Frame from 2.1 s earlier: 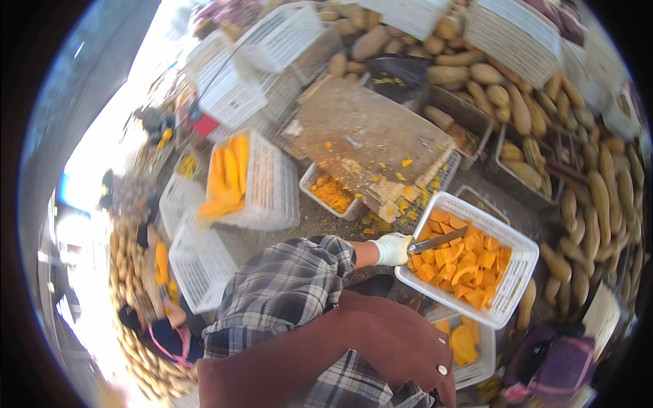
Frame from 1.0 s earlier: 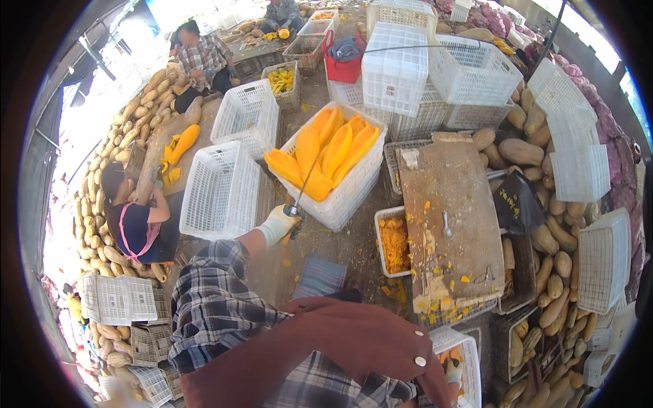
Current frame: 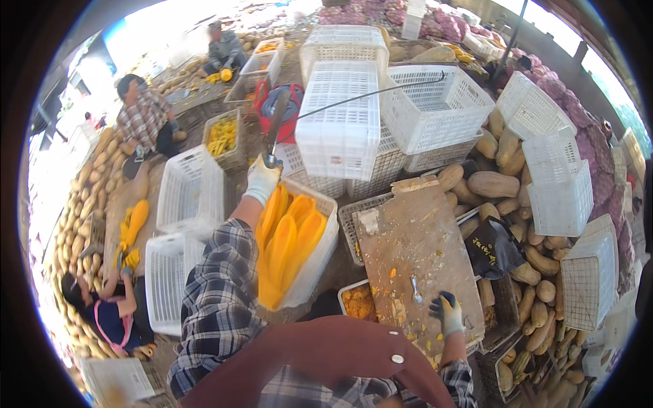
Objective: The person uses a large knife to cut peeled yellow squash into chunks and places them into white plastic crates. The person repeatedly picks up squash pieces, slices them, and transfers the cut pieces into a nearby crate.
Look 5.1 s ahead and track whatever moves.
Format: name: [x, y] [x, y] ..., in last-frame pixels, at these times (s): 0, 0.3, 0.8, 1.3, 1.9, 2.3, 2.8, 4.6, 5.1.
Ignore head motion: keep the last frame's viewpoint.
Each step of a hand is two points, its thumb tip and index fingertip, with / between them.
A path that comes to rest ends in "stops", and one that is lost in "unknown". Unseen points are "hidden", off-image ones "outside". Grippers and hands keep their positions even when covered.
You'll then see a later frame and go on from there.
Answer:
large cleaver knife: [276, 122] [291, 99] [301, 104] [278, 84] [325, 45] [349, 60] [406, 71] [468, 285] [471, 366]
thin hooked metal rod: [367, 95] [363, 93] [359, 98] [353, 71] [385, 61] [406, 74] [434, 87] hidden hidden
white plastic crate: [340, 119] [340, 119] [346, 117] [340, 126] [362, 162] [417, 223] [440, 338] outside outside
left hand: [280, 165]/[271, 160] [288, 132]/[279, 126] [297, 137]/[290, 129] [281, 108]/[276, 101] [322, 76]/[320, 76] [348, 91]/[345, 90] [409, 99]/[403, 101] [449, 293]/[450, 289] [449, 371]/[451, 366]
right hand: [442, 296]/[441, 293] [395, 200]/[397, 195] [385, 130]/[391, 129] [368, 144]/[377, 146] [424, 190]/[427, 192] [474, 283]/[480, 281] [421, 405]/[423, 404] unknown

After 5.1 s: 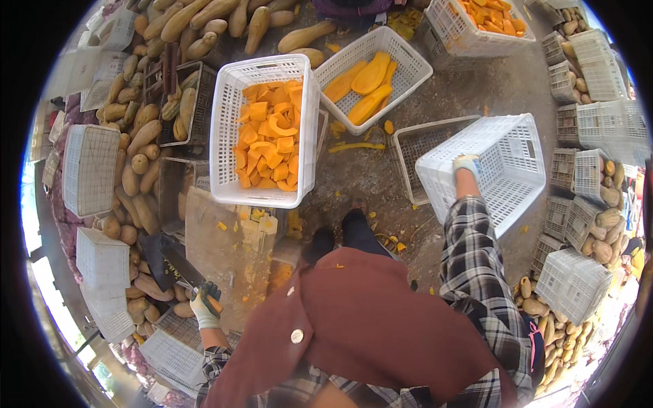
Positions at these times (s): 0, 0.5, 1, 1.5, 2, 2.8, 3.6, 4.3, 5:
large cleaver knife: [184, 279] [194, 235] [208, 180] [238, 83] [272, 31] [286, 33] [280, 34] [314, 32] [489, 155]
white plastic crate: [484, 173] [465, 164] [465, 166] [479, 155] stops
peeled yellow squash half: [369, 104] [369, 104] [369, 104] [369, 104] [369, 104] [369, 104] [366, 110] [410, 77] [512, 202]
left hand: [203, 284]/[201, 283] [211, 238]/[210, 236] [223, 207]/[222, 204] [255, 107]/[253, 109] [288, 49]/[286, 51] [292, 51]/[292, 53] [284, 49]/[281, 55] [312, 64]/[310, 57] [476, 162]/[470, 152]
right hand: [461, 159]/[467, 162] [414, 175]/[434, 163] [424, 182]/[435, 177] [425, 124]/[433, 108] [399, 90]/[404, 85] [384, 96]/[389, 91] [374, 110]/[379, 109] [429, 100]/[434, 95] [512, 213]/[518, 215]

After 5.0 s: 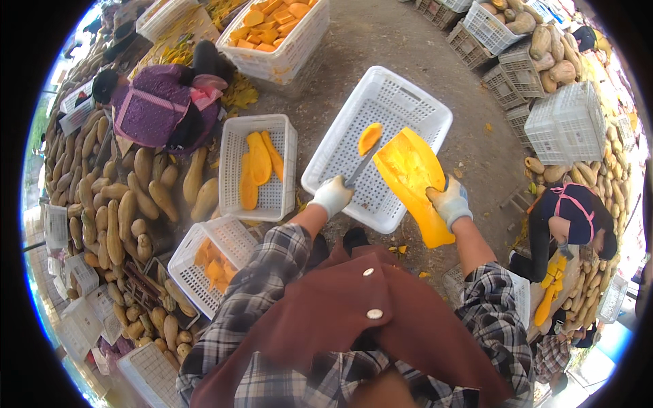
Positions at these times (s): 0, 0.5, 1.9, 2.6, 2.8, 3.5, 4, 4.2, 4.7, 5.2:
large cleaver knife: [362, 166] [382, 169] [426, 139] [397, 174] [392, 153] [405, 128] [373, 152] [288, 155] [166, 217] [163, 206]
peeled yellow squash half: [415, 186] [424, 190] [430, 226] [434, 181] [433, 173] [447, 159] hidden hidden hidden hidden
left hand: [355, 188]/[346, 181] [372, 185]/[364, 178] [399, 191]/[404, 181] [378, 201]/[376, 200] [374, 183]/[374, 185] [380, 175]/[382, 171] [361, 188]/[359, 188] [295, 189]/[297, 190] [189, 228]/[186, 229] [182, 218]/[181, 218]
right hand: [429, 188]/[440, 177] [435, 188]/[444, 181] [455, 265]/[457, 241] [452, 190]/[449, 181] [456, 186]/[452, 176] [461, 155]/[455, 152] [479, 189]/[471, 187] [434, 199]/[431, 196] [293, 211]/[294, 193] [345, 213]/[344, 200]

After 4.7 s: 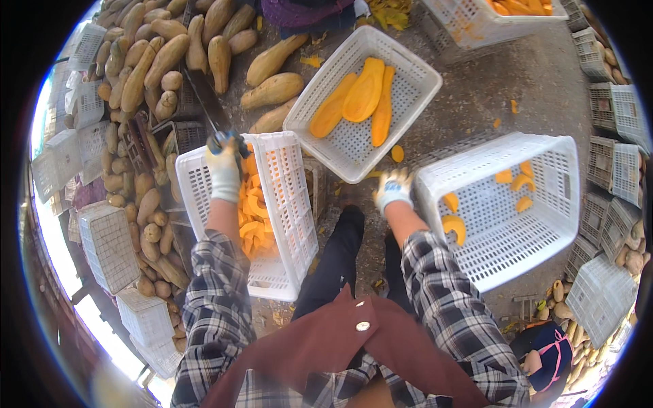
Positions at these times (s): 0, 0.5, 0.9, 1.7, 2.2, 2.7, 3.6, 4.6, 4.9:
large cleaver knife: [208, 102] [213, 82] [217, 90] [217, 88] [223, 84] [213, 88] [214, 93] [532, 306] [597, 294]
off-white plastic crate: [362, 102] [362, 102] [362, 102] [359, 102] [403, 112] [410, 113] stops
wide peeled squash half: [363, 91] [363, 91] [363, 91] [363, 91] [363, 91] [406, 117] [415, 176] [513, 347] [508, 353]
left hand: [234, 136]/[229, 134] [232, 114]/[230, 111] [229, 116]/[228, 112] [227, 115]/[228, 113] [234, 113]/[233, 112] [209, 119]/[212, 114] [242, 132]/[240, 130] [506, 316]/[514, 302] [539, 319]/[550, 301]
right hand: [379, 193]/[392, 173] [418, 223]/[425, 208] [349, 190]/[355, 173] [378, 171]/[376, 168] [440, 188]/[440, 183] [417, 143]/[419, 148] [427, 176]/[420, 160] [476, 367]/[491, 358] [471, 369]/[487, 361]

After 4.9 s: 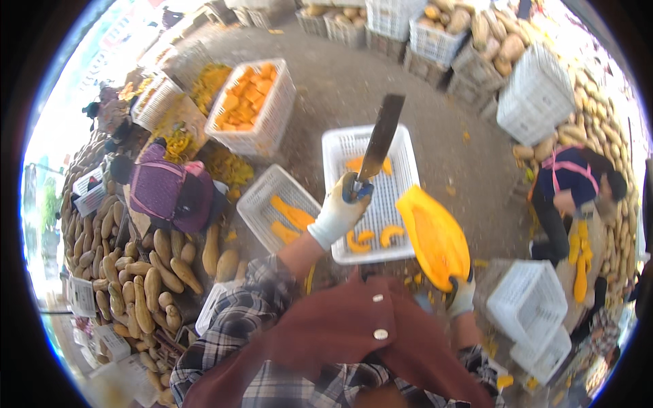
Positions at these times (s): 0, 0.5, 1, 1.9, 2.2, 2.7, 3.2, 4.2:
large cleaver knife: [381, 140] [400, 141] [403, 156] [397, 202] [410, 161] [247, 94] [322, 208] [294, 283]
wide peeled squash half: [436, 237] [440, 230] [458, 224] [448, 215] [449, 211] [423, 176] hidden hidden
left hand: [364, 204]/[360, 191] [375, 196]/[370, 181] [385, 208]/[381, 197] [389, 232]/[385, 224] [387, 221]/[386, 205] [313, 181]/[313, 174] [329, 239]/[326, 236] [306, 292]/[306, 292]
right hand: [450, 277]/[462, 259] [458, 251]/[466, 236] [463, 241]/[471, 223] [445, 213]/[451, 204] [448, 208]/[454, 201] [439, 187]/[446, 175] [403, 238]/[402, 231] [318, 225]/[321, 224]

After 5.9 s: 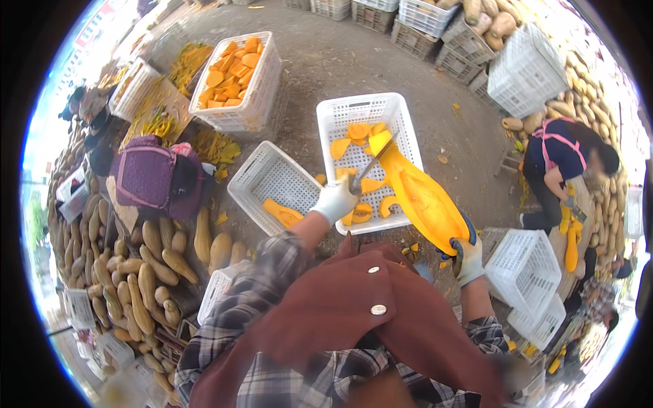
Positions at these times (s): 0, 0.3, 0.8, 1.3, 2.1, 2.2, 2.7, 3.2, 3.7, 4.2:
large cleaver knife: [373, 162] [376, 104] [371, 88] [370, 106] [384, 145] [343, 71] [302, 199] [288, 269] [300, 289] [296, 283]
long peeled squash half: [421, 196] [429, 212] [435, 192] [435, 180] [437, 169] [433, 159] hidden hidden hidden hidden
slender peeled squash half: [284, 214] [284, 214] [284, 214] [284, 214] [284, 214] [284, 214] [284, 214] [284, 214] [296, 217] [286, 205]
left hand: [352, 191]/[345, 181] [362, 173]/[356, 161] [368, 175]/[359, 158] [375, 186]/[370, 170] [367, 195]/[362, 181] [352, 168]/[347, 152] [313, 234]/[310, 230] [309, 284]/[304, 283] [318, 300]/[314, 298] [312, 292]/[309, 292]
right hand: [452, 241]/[457, 217] [450, 251]/[456, 228] [454, 224]/[459, 202] [448, 203]/[452, 184] [441, 174]/[446, 165] [438, 164]/[443, 153] [406, 192]/[405, 185] [307, 210]/[314, 205] [317, 229]/[323, 224] [302, 226]/[308, 224]

